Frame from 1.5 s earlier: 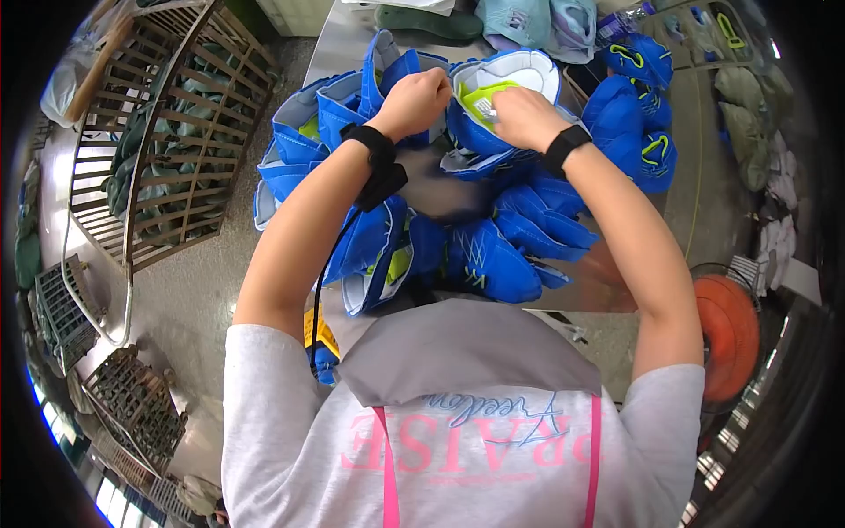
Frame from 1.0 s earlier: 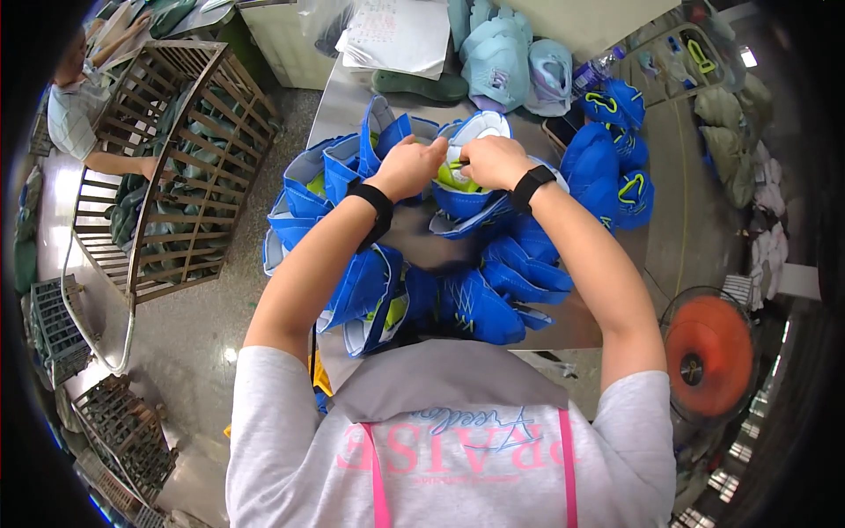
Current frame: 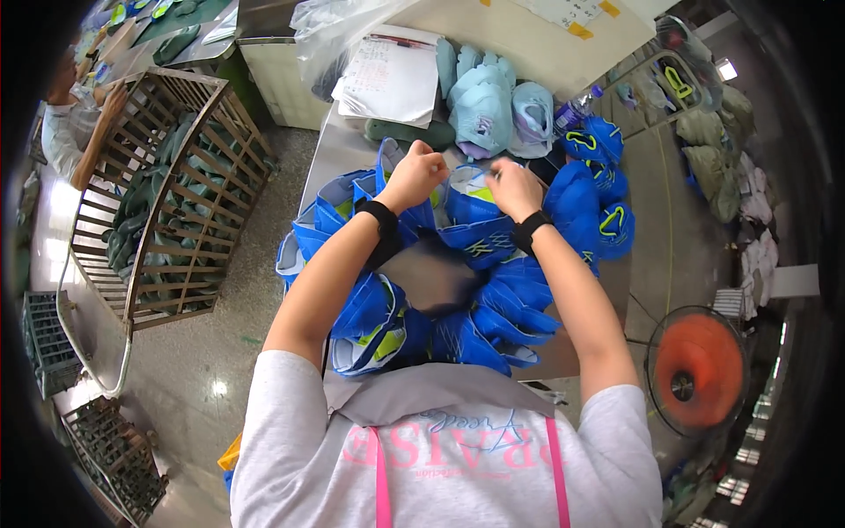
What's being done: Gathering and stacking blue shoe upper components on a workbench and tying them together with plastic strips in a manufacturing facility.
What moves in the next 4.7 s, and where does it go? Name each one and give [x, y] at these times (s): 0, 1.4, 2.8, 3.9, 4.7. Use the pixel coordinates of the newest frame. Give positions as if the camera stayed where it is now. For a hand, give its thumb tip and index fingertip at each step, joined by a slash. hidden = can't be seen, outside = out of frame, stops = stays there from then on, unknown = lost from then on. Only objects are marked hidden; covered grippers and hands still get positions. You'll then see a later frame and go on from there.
stack of blue shoe uppers: [502, 284] [519, 313] [520, 284] [89, 226] [165, 7]
white plastic tie strip: [467, 165] [376, 138] stops
left hand: [445, 171]/[444, 167] [447, 362]/[457, 322] [510, 241]/[517, 241] [112, 224]/[104, 206] [160, 22]/[166, 8]
right hand: [488, 180]/[498, 167] [492, 364]/[501, 340] [513, 340]/[523, 312] [143, 313]/[96, 217] [179, 63]/outside

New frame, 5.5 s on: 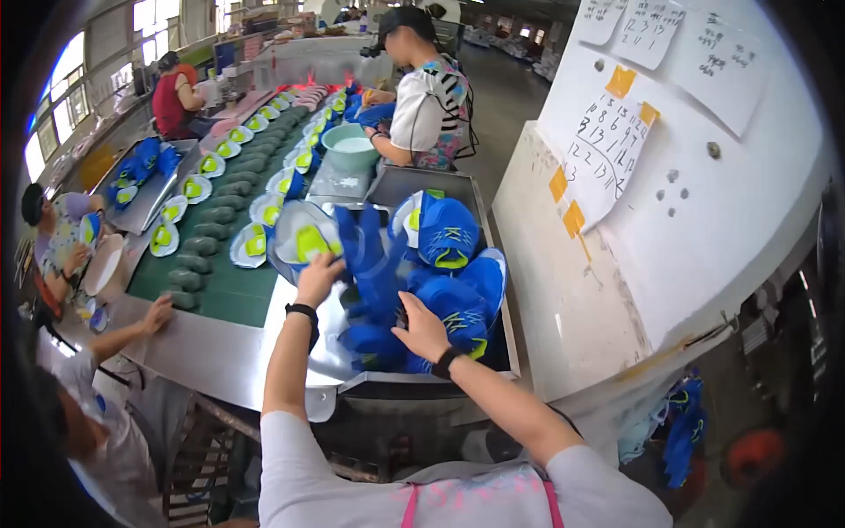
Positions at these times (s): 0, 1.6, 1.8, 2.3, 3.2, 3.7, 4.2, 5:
stack of blue shoe uppers: [363, 284] [414, 262] stops
small black thread snips: [401, 317] outside outside hidden hidden hidden hidden hidden
left hand: [335, 274]/[343, 266] [592, 483]/[596, 477] [596, 486]/[596, 484] [603, 493]/[601, 488] unknown
right hand: [395, 328]/[403, 291] outside outside outside unknown

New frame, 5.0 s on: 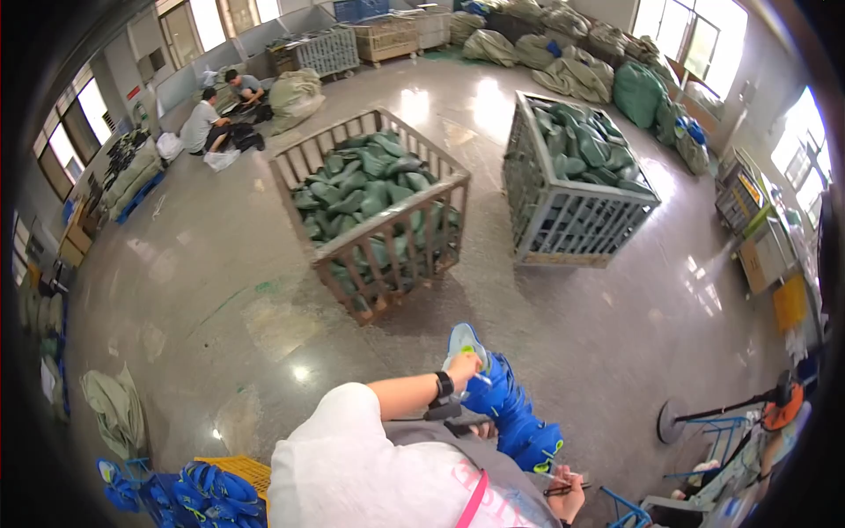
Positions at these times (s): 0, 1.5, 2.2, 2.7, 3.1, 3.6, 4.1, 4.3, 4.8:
stack of blue shoe uppers: [508, 403] [761, 277] [778, 324] [796, 374] hidden hidden hidden hidden hidden
white plastic tie strip: [552, 477] [777, 312] [788, 334] [793, 345] hidden hidden hidden hidden [798, 376]
small black thread snips: [565, 490] [781, 323] [790, 365] [792, 388] hidden hidden hidden hidden [793, 361]
left hand: [480, 360]/[482, 367] [743, 241]/[743, 245] [783, 300]/[782, 304] [801, 352]/[800, 360] unknown
right hand: [578, 470]/[568, 467] [785, 320]/[782, 320] [779, 340]/[779, 339] [792, 383]/[792, 383] unknown

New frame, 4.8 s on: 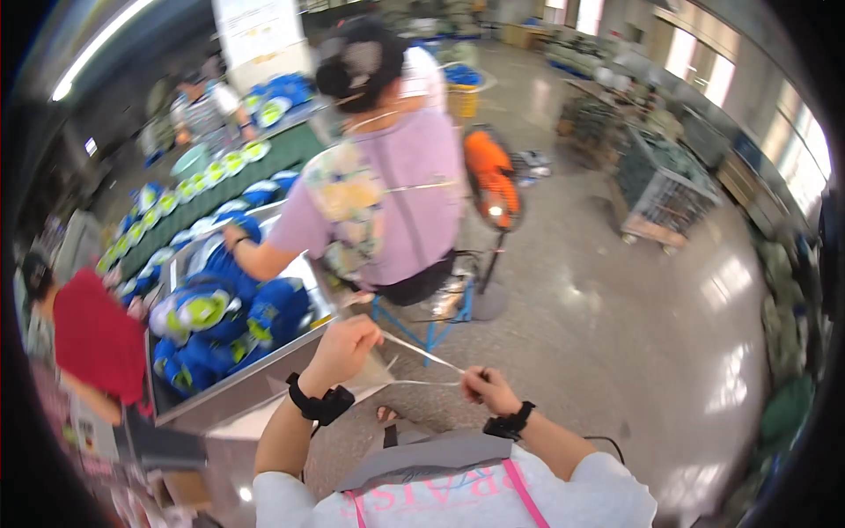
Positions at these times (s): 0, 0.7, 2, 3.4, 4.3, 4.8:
white plastic tie strip: [425, 355] [595, 325] [595, 159] [510, 75] hidden hidden
small black thread snips: [482, 376] [641, 333] hidden [515, 75] hidden hidden
left hand: [377, 343]/[379, 347] [562, 323]/[558, 336] [592, 163]/[597, 169] [511, 74]/[511, 77] [473, 71]/[473, 72] [473, 71]/[472, 74]
right hand: [467, 379]/[464, 390] [629, 329]/[628, 335] [599, 170]/[596, 172] [513, 75]/[512, 77] [489, 76]/[488, 75] [476, 78]/[477, 79]

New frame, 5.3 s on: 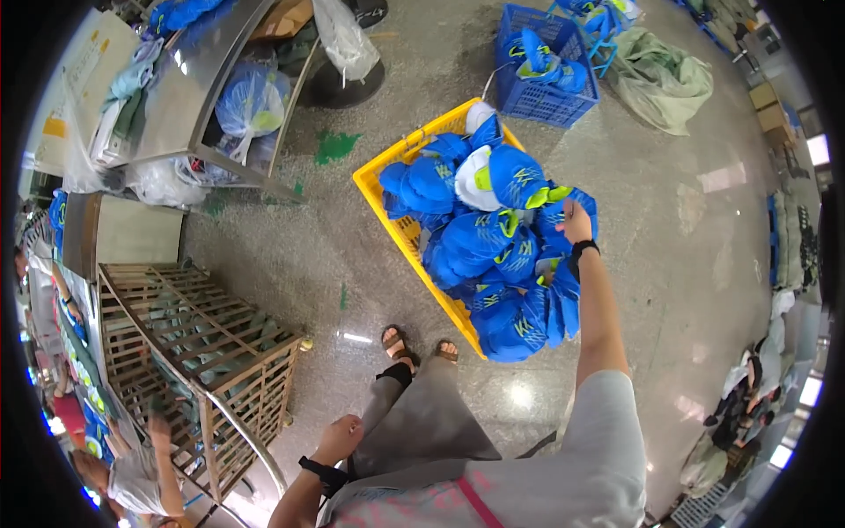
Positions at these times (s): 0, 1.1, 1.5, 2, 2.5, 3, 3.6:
tied ring of blue shoe uppers: [504, 211] [390, 207] [261, 18] [123, 42] [167, 99] stops
small black thread snips: hidden [559, 45] hidden hidden hidden hidden [235, 20]
left hand: [361, 428]/[358, 422] [297, 363]/[301, 355] [210, 275]/[211, 266] [162, 184]/[154, 182] [184, 135]/[156, 133] [163, 153]/[162, 150] [158, 164]/[152, 154]
right hand: [570, 209]/[571, 203] [534, 63]/[557, 79] unknown

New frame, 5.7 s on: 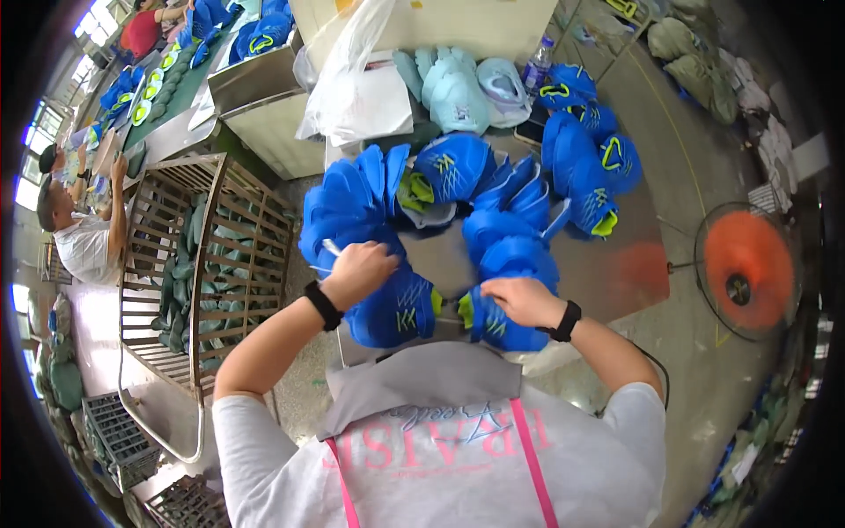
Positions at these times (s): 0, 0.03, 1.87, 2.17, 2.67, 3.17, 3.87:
white plastic tie strip: [331, 248] [343, 238] [451, 253] [453, 251] hidden hidden hidden
small black thread snips: hidden hidden hidden hidden [446, 208] [442, 202] [522, 194]
left hand: [392, 272]/[395, 264] [406, 260]/[411, 248] [456, 185]/[454, 192] [459, 188]/[455, 197] [461, 183]/[450, 184] [459, 180]/[450, 177] [491, 169]/[486, 168]
right hand: [500, 293]/[490, 286] [498, 279]/[488, 275] [493, 207]/[493, 199] [494, 206]/[501, 201] [439, 217]/[448, 227] [438, 205]/[441, 216] [520, 172]/[518, 181]

